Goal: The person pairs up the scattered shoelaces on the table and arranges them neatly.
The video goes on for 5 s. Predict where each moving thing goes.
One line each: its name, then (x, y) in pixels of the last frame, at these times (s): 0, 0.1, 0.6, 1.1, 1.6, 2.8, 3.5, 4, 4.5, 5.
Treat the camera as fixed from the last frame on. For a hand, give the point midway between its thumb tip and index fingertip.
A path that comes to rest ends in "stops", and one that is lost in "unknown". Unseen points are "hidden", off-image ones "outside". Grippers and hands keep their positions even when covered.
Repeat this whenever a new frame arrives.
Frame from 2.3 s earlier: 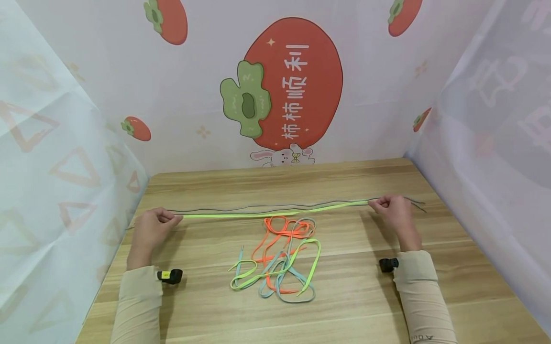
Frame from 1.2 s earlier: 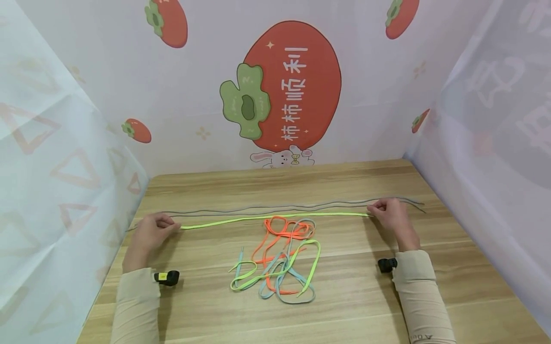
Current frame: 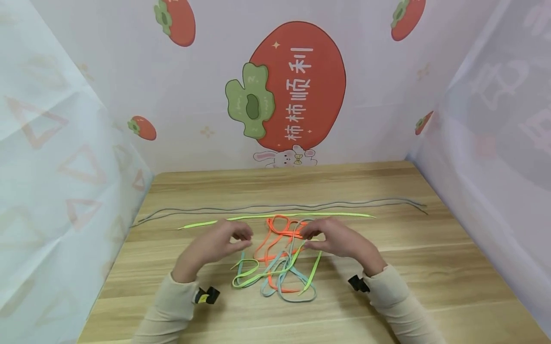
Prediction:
neon green shoelace: (279, 271) (279, 271) (280, 272) (282, 269) (283, 262) (278, 257) (276, 252) (278, 248) (278, 243) (281, 238)
left hand: (248, 244) (256, 251) (274, 277) (274, 274) (277, 265) (232, 263) (215, 260) (209, 258) (200, 254) (183, 249)
right hand: (299, 244) (294, 250) (282, 269) (281, 269) (283, 269) (317, 260) (340, 251) (355, 246) (368, 239) (381, 232)

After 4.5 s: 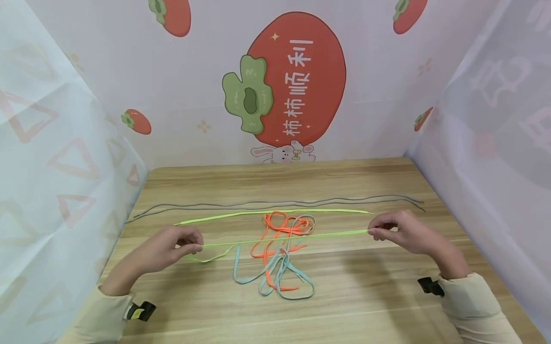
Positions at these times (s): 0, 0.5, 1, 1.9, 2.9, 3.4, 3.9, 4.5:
neon green shoelace: (275, 240) (279, 235) (279, 227) (276, 209) (277, 199) (278, 206) (276, 210) (277, 215)
left hand: (196, 251) (179, 246) (166, 238) (162, 216) (175, 206) (174, 211) (172, 219) (172, 225)
right hand: (367, 237) (379, 229) (387, 222) (378, 204) (374, 198) (370, 205) (370, 209) (373, 212)

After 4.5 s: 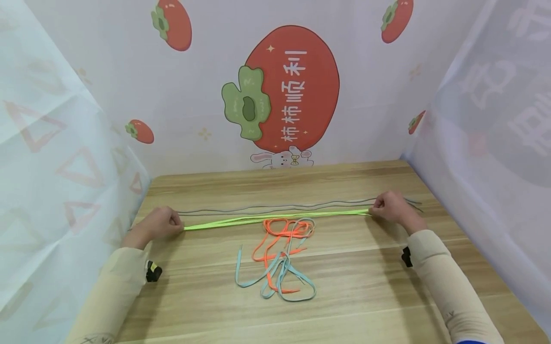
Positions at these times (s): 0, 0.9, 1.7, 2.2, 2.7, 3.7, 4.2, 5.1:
orange shoelace: (276, 241) (276, 241) (276, 241) (276, 241) (278, 239) (280, 265) (273, 256) (272, 248)
orange shoelace: (289, 234) (289, 234) (289, 234) (289, 234) (286, 241) (290, 270) (288, 265) (281, 262)
tangled light blue shoelaces: (283, 268) (283, 268) (283, 268) (283, 268) (284, 268) (288, 289) stops
left hand: (174, 231) (172, 236) (218, 227) (267, 233) (274, 239) (276, 266) (257, 259) (260, 253)
right hand: (371, 213) (372, 219) (332, 217) (291, 226) (281, 239) (295, 271) (306, 268) (275, 253)

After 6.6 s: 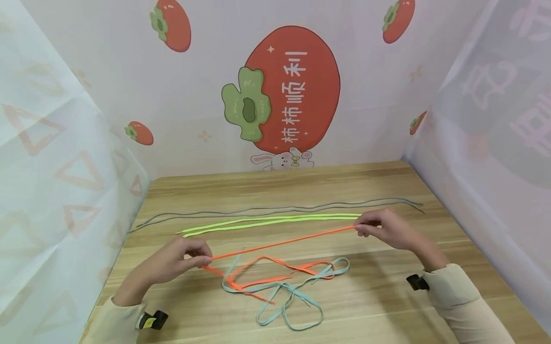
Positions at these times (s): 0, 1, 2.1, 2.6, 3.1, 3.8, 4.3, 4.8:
orange shoelace: (277, 244) (276, 239) (276, 233) stops
left hand: (205, 264) (158, 260) (160, 250) (165, 243) (171, 241) (177, 247) (169, 244) (193, 240)
right hand: (353, 232) (385, 225) (381, 222) (381, 219) (378, 219) (375, 226) (380, 225) (357, 222)

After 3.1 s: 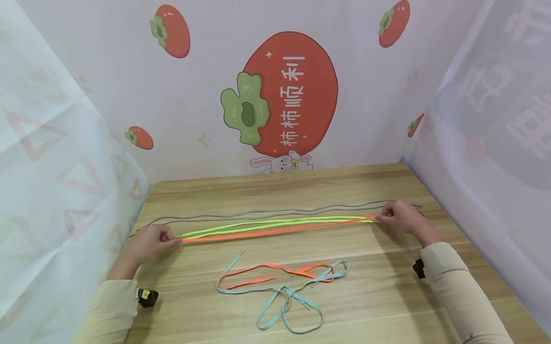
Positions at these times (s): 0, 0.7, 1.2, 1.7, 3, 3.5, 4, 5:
orange shoelace: (278, 267) (278, 267) (278, 267) (278, 267) (278, 267) (279, 268) (282, 262) (281, 255)
left hand: (171, 245) (176, 250) (169, 247) (193, 243) (267, 267) (273, 272) (278, 271) (255, 264)
right hand: (377, 221) (374, 228) (379, 226) (356, 224) (286, 274) (282, 274) (283, 267) (303, 257)

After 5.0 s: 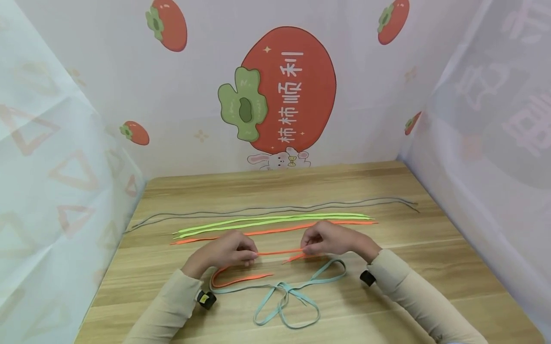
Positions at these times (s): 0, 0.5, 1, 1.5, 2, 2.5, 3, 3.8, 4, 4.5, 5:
orange shoelace: (278, 252) (274, 253) (272, 250) (272, 245) (273, 241) (273, 236) (272, 233) (274, 237) stops
left hand: (252, 260) (237, 265) (219, 266) (198, 264) (180, 259) (168, 255) (166, 250) (166, 254) (165, 255) (165, 247) (212, 249)
right hand: (300, 253) (319, 248) (334, 245) (349, 237) (362, 233) (368, 228) (369, 224) (374, 229) (375, 229) (366, 223) (328, 241)

